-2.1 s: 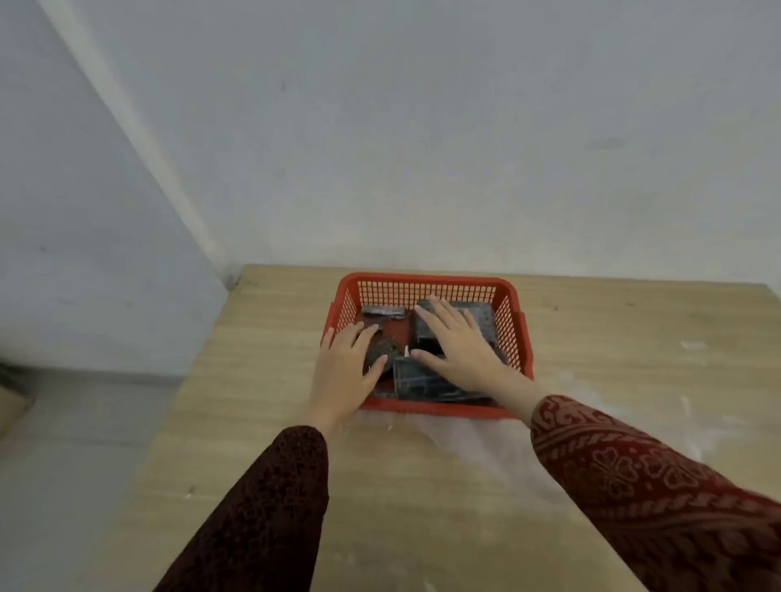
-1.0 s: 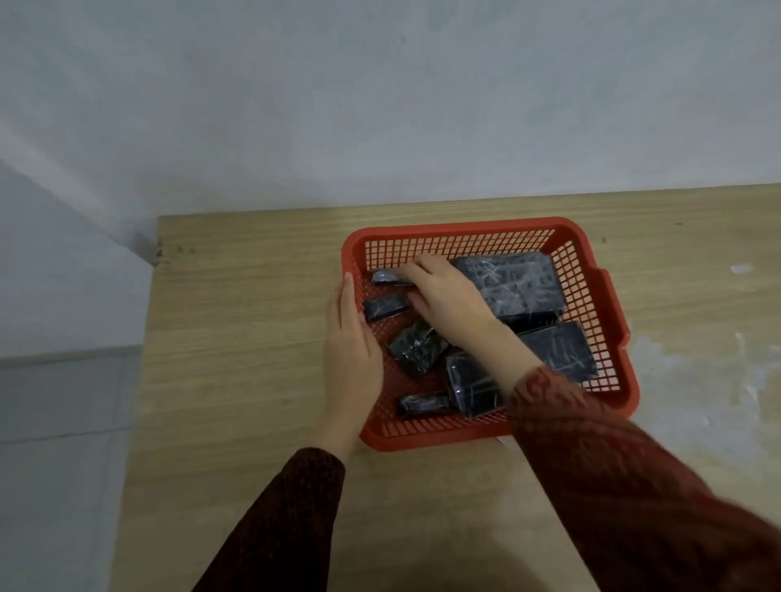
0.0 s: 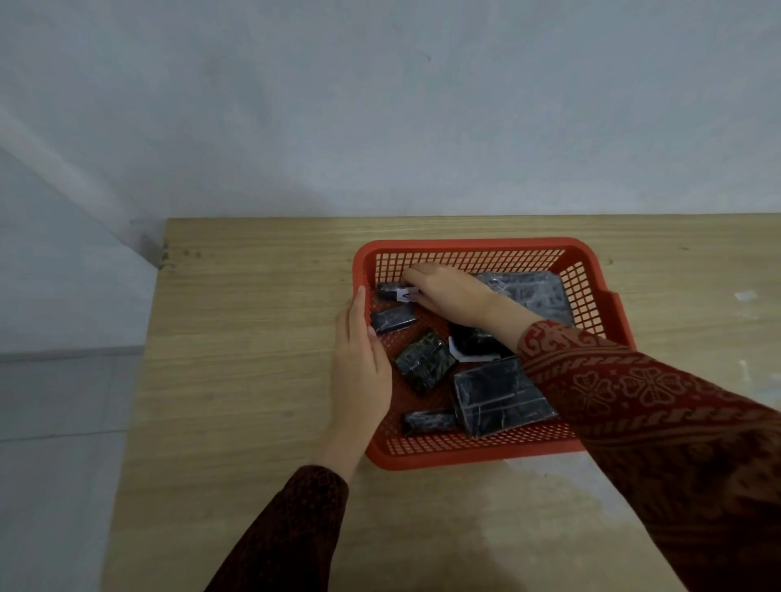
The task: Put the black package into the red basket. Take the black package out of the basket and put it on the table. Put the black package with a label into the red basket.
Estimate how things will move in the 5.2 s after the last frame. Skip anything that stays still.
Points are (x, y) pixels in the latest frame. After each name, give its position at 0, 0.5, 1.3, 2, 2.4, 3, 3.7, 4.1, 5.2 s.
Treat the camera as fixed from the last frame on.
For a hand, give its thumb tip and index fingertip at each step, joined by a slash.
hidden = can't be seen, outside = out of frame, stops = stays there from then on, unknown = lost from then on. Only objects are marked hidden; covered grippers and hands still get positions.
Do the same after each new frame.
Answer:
long flat black package: (510, 392) (510, 392) (510, 392) (524, 384) (571, 470) (557, 543) stops
square greenish-black package: (425, 361) (425, 361) (425, 361) (425, 361) (425, 361) (425, 361) (412, 360) (412, 349) (404, 346)
left hand: (369, 326)/(356, 284) (368, 327)/(355, 285) (367, 328)/(355, 286) (421, 427)/(412, 393) (438, 461)/(430, 443) (432, 454)/(427, 440) (393, 368)/(387, 333) (388, 370)/(386, 337) (388, 371)/(389, 344)
right hand: (416, 293)/(407, 284) (397, 321)/(392, 295) (405, 305)/(401, 298) (530, 411)/(486, 364) (563, 533)/(537, 458) (554, 545)/(533, 495) (427, 373)/(415, 344) (420, 359)/(415, 328) (401, 369)/(401, 315)

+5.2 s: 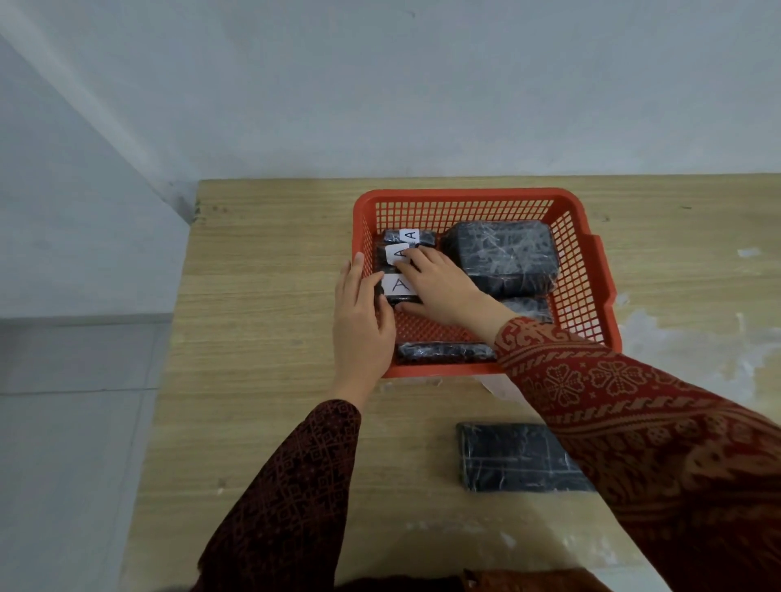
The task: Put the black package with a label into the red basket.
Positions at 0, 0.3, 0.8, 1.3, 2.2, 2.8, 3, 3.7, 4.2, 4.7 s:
large thick black package: (502, 256) (502, 256) (502, 256) (502, 256) (502, 256) (502, 256) (502, 256) (502, 258) (516, 264) (508, 249)
medium flat black package: (528, 308) (528, 308) (516, 316) (484, 308) (418, 325) stops
long thin black package: (447, 352) (447, 352) (447, 352) (447, 352) (447, 354) (444, 360) (445, 358) (501, 381) stops
left hand: (381, 297)/(383, 275) (382, 299)/(383, 275) (382, 297)/(385, 277) (382, 298)/(383, 275) (380, 296)/(379, 270) (379, 298)/(377, 272) (380, 297)/(378, 271) (469, 296)/(457, 267) (478, 271)/(462, 265) (474, 250)/(449, 234)
right hand: (397, 306)/(399, 260) (397, 303)/(398, 262) (515, 338)/(502, 302) (483, 315)/(478, 298) (477, 363)/(486, 338) (469, 358)/(469, 354) (470, 360)/(469, 347) (534, 298)/(557, 260) (557, 279)/(590, 225) (528, 287)/(553, 252)

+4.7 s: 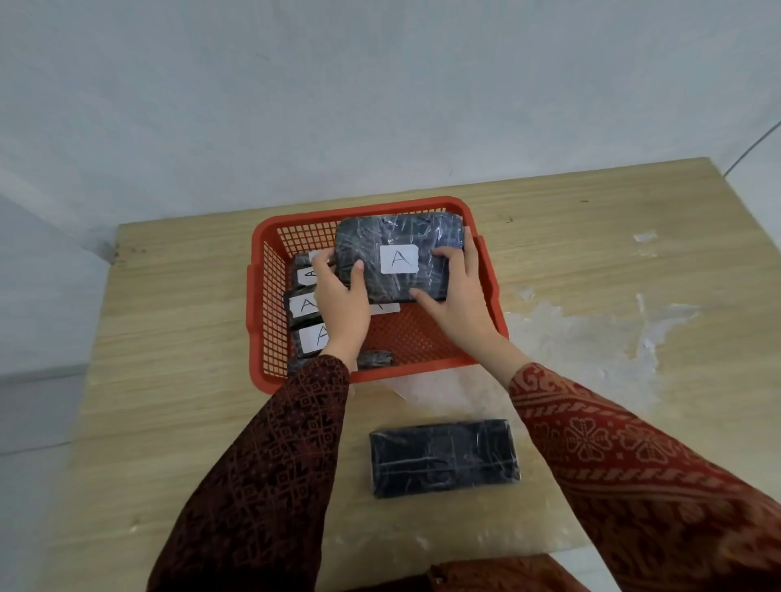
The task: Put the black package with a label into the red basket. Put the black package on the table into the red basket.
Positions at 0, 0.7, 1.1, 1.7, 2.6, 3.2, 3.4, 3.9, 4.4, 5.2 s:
long flat black package: (444, 458) (444, 458) (444, 458) (446, 453) (410, 306) (411, 314) (413, 313) (412, 313) (405, 317) (403, 313)
left hand: (357, 262)/(335, 249) (391, 292)/(371, 257) (403, 366)/(406, 340) (405, 493)/(403, 442) (375, 320)/(335, 298) (376, 336)/(351, 302) (383, 339)/(355, 300) (384, 342)/(358, 299) (347, 351)/(346, 299) (344, 349)/(345, 342)
right hand: (413, 291)/(435, 256) (412, 303)/(418, 259) (444, 433)/(432, 388) (487, 476)/(473, 437) (452, 339)/(469, 289) (449, 332)/(460, 303) (445, 333)/(459, 306) (442, 322)/(458, 314) (435, 338)/(419, 294) (442, 333)/(418, 299)

